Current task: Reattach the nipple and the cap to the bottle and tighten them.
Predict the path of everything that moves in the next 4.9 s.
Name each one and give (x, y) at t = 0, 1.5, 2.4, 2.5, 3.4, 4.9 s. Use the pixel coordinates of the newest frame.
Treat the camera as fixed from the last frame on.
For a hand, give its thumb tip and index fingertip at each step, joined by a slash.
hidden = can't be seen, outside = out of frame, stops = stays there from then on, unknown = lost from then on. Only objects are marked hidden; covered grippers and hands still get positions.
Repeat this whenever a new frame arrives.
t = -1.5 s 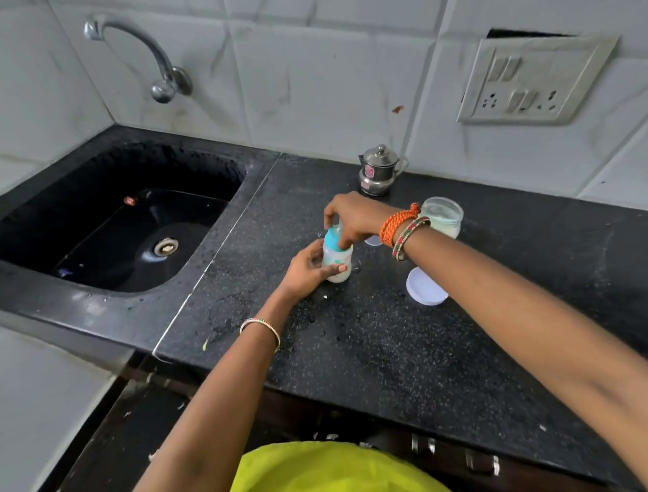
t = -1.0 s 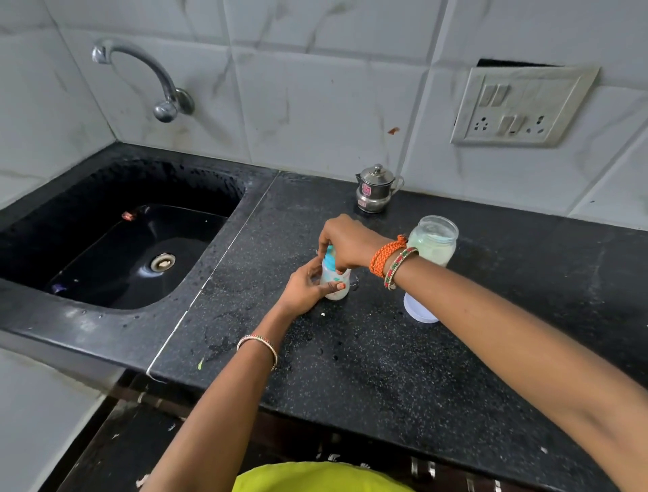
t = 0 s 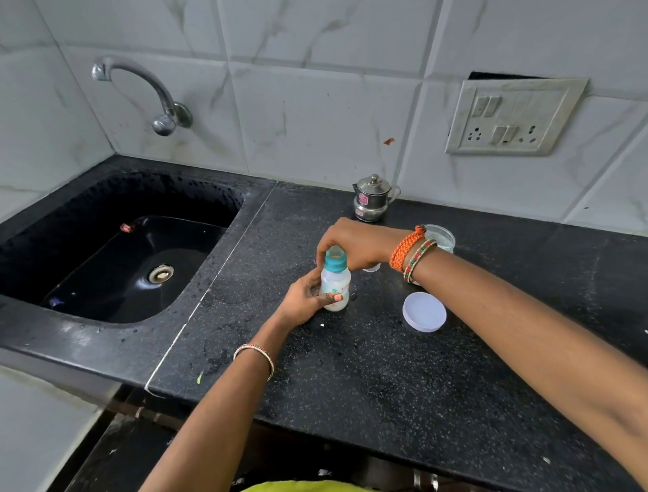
nipple with blue screw ring: (335, 260) (337, 274) (337, 273) (337, 273) (341, 271) (335, 272)
clear dome bottle cap: (372, 268) hidden hidden hidden (367, 258) (335, 263)
right hand: (345, 264)/(319, 267) (319, 259)/(324, 251) (344, 285)/(331, 261) (340, 284)/(335, 261) (361, 270)/(365, 247) (326, 268)/(330, 251)

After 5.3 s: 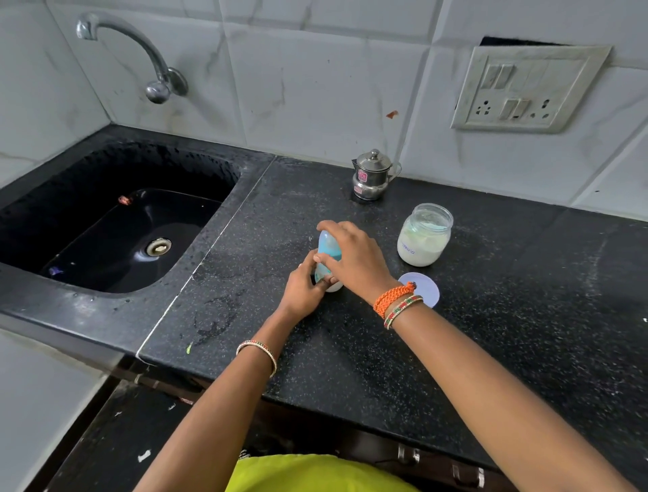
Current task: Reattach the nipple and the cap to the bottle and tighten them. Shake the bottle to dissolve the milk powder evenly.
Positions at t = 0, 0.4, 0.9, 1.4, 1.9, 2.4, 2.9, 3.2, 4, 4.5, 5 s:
baby bottle with printed body: (328, 277) (330, 275) (330, 276) (331, 275) (330, 274) (330, 274) (330, 278) (331, 281) (336, 272) (340, 248) (339, 237)
nipple with blue screw ring: (328, 251) (327, 255) (329, 255) (332, 256) (332, 254) (330, 255) (328, 257) (333, 260) (331, 241) (346, 202) (354, 195)
clear dome bottle cap: (328, 240) (328, 239) (323, 240) (333, 239) (330, 235) (324, 239) (331, 242) (331, 244) (329, 225) (349, 184) (359, 179)
left hand: (331, 279)/(327, 258) (335, 279)/(329, 254) (332, 279)/(323, 254) (334, 278)/(328, 253) (334, 278)/(328, 252) (332, 280)/(327, 254) (334, 283)/(327, 257) (333, 285)/(327, 258) (338, 274)/(335, 254) (343, 213)/(339, 205) (341, 159)/(370, 160)
right hand: (317, 254)/(319, 227) (322, 258)/(316, 234) (310, 244)/(329, 229) (329, 257)/(319, 240) (332, 251)/(319, 235) (315, 245)/(331, 232) (330, 250)/(316, 235) (323, 252)/(317, 234) (338, 287)/(365, 220) (323, 253)/(353, 163) (329, 228)/(366, 163)

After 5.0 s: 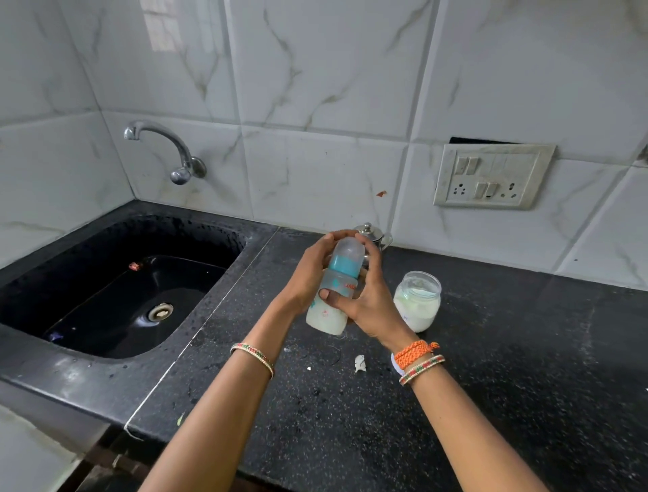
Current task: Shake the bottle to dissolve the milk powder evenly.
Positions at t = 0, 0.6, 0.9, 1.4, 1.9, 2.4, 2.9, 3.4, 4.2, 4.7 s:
baby bottle with printed body: (332, 302) (383, 236) (376, 228) (382, 210) (364, 221) (358, 238) (357, 272) (365, 222) (368, 267) (368, 262)
nipple with blue screw ring: (345, 265) (399, 198) (404, 196) (419, 196) (389, 191) (384, 208) (344, 237) (381, 177) (383, 229) (388, 233)
clear dome bottle cap: (349, 251) (406, 184) (419, 186) (436, 193) (401, 177) (400, 193) (341, 220) (389, 154) (389, 210) (398, 220)
left hand: (333, 234)/(358, 235) (318, 239)/(331, 236) (316, 251)/(327, 247) (317, 251)/(328, 250) (328, 250)/(334, 246) (321, 243)/(330, 240) (323, 253)/(334, 251) (313, 243)/(325, 239) (330, 256)/(344, 256) (330, 269)/(343, 270)
right hand: (323, 294)/(355, 237) (387, 214)/(429, 171) (376, 223)/(418, 174) (391, 202)/(436, 180) (363, 207)/(419, 149) (365, 218)/(416, 175) (339, 253)/(333, 195) (362, 193)/(387, 132) (370, 237)/(388, 193) (367, 235)/(393, 205)

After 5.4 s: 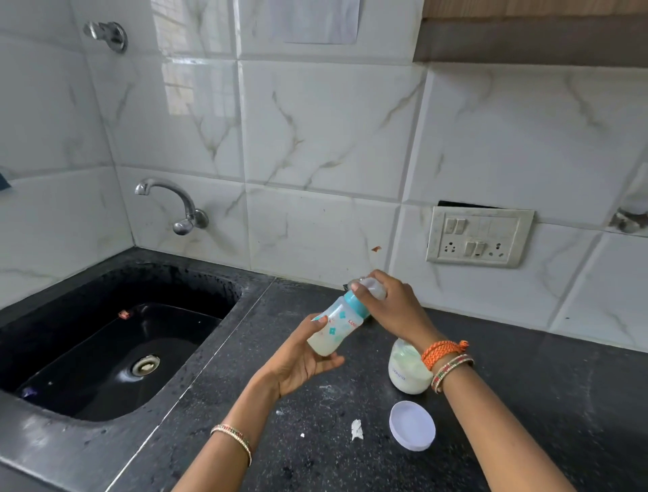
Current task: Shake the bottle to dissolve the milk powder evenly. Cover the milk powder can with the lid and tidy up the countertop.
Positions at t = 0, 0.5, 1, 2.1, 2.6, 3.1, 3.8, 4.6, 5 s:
baby bottle with printed body: (333, 329) (328, 312) (342, 306) (348, 367) stops
nipple with blue screw ring: (356, 302) (364, 305) (363, 265) (348, 340) (349, 346) stops
clear dome bottle cap: (372, 289) (384, 297) (370, 246) (348, 326) (350, 333) stops
clear milk powder jar: (408, 368) (408, 368) (408, 368) (408, 368) (408, 368) (408, 368) (409, 369) (420, 368) (421, 373)
round lavender jar lid: (412, 425) (412, 425) (412, 425) (412, 425) (411, 437) (434, 329) (416, 361) (407, 346) (410, 349)
left hand: (332, 319)/(341, 322) (330, 294)/(322, 305) (329, 294)/(363, 325) (280, 351)/(289, 347) (311, 380)/(320, 376) (376, 388)/(376, 381) (408, 394)/(381, 353) (425, 388)/(394, 349) (425, 388)/(390, 348)
right hand: (352, 282)/(363, 291) (366, 283)/(359, 302) (330, 272)/(388, 225) (332, 361)/(340, 335) (390, 424)/(388, 401) (407, 333)/(440, 310) (395, 379)/(416, 345) (395, 366)/(405, 339) (398, 372)/(400, 330)

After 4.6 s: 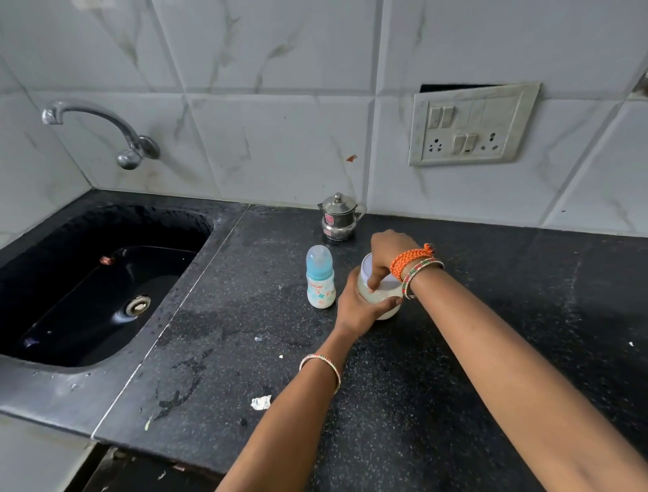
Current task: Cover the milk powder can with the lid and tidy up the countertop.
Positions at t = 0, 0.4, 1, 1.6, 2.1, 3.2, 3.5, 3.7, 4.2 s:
clear milk powder jar: (379, 292) (381, 294) (375, 302) (375, 302) (375, 302) (370, 308) (369, 309) (383, 299) (399, 231)
round lavender jar lid: (371, 267) (374, 270) (369, 283) (367, 282) (369, 286) (361, 278) (361, 279) (377, 269) (400, 200)
left hand: (400, 302)/(370, 267) (399, 303)/(366, 266) (392, 315)/(366, 276) (392, 316)/(364, 276) (391, 317)/(365, 277) (385, 321)/(365, 281) (384, 311)/(361, 278) (403, 312)/(371, 273) (327, 186)/(340, 179)
right hand: (366, 285)/(379, 257) (369, 291)/(373, 248) (387, 301)/(353, 276) (346, 272)/(389, 274) (356, 269)/(375, 239) (349, 274)/(372, 263) (351, 278)/(377, 265) (363, 276)/(383, 259) (392, 223)/(394, 200)

